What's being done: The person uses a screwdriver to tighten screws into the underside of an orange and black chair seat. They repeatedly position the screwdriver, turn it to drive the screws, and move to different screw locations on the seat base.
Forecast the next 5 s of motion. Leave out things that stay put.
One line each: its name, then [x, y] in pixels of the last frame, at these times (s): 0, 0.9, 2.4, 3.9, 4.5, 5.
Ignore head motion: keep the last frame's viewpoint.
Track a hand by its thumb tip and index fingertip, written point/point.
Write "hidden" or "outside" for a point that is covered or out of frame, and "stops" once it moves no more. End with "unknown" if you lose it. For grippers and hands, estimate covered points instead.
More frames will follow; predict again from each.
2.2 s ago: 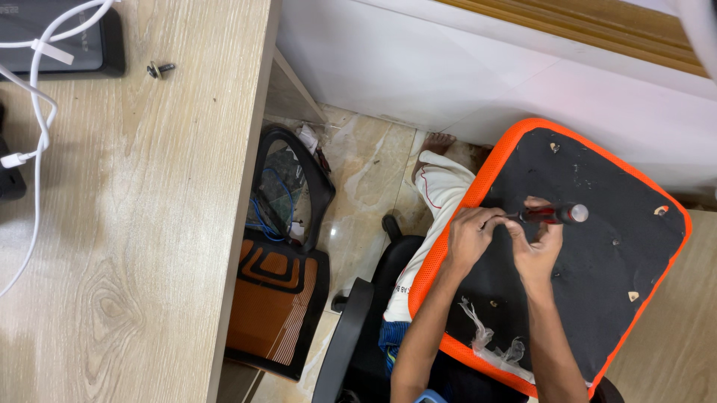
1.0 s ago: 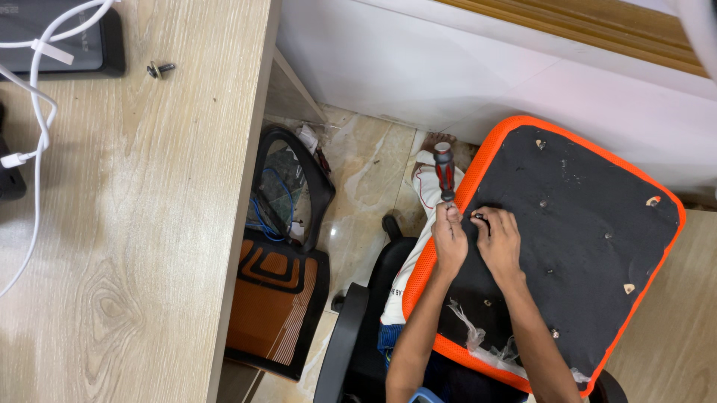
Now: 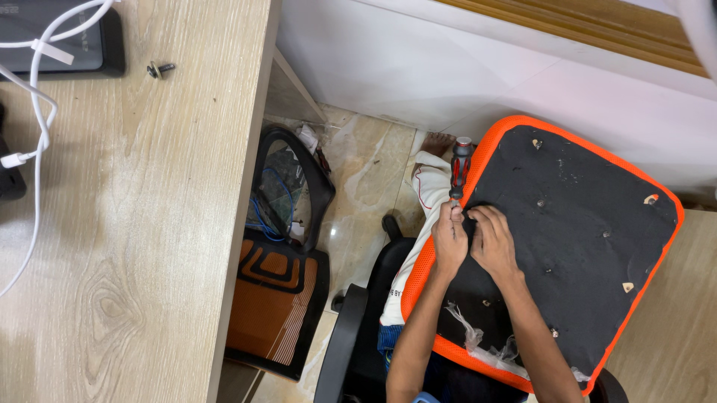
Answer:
red and black screwdriver: [458, 178] [466, 179] [469, 180] stops

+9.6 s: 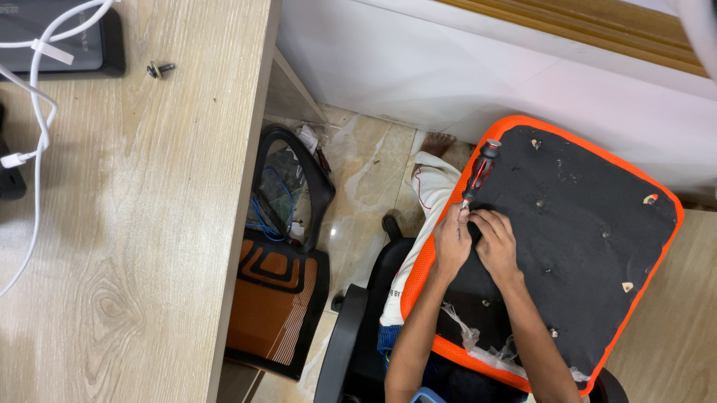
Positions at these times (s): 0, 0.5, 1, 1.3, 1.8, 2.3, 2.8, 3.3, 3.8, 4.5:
orange and black chair seat: [548, 252] [548, 252] [548, 252] [549, 252] [548, 252] [548, 252] [548, 252] [548, 252] [545, 251] [564, 235]
red and black screwdriver: [477, 179] [478, 180] [478, 180] [480, 179] [479, 180] [481, 180] [482, 180] [477, 179] [478, 177] [505, 169]
dark metal screw: [476, 218] [476, 218] [478, 217] [478, 218] [477, 218] [477, 218] [477, 217] [493, 216] hidden hidden
left hand: [465, 209]/[466, 207] [466, 211]/[466, 206] [466, 210]/[467, 206] [468, 210]/[467, 205] [467, 210]/[467, 206] [467, 210]/[468, 207] [468, 210]/[468, 207] [465, 209]/[465, 205] [457, 206]/[458, 203] [477, 189]/[477, 182]
right hand: [485, 226]/[474, 215] [481, 223]/[476, 214] [476, 222]/[481, 211] [483, 225]/[475, 215] [478, 220]/[479, 212] [485, 224]/[474, 215] [485, 218]/[483, 210] [496, 212]/[500, 210] [667, 248]/[669, 247] [704, 241]/[687, 238]

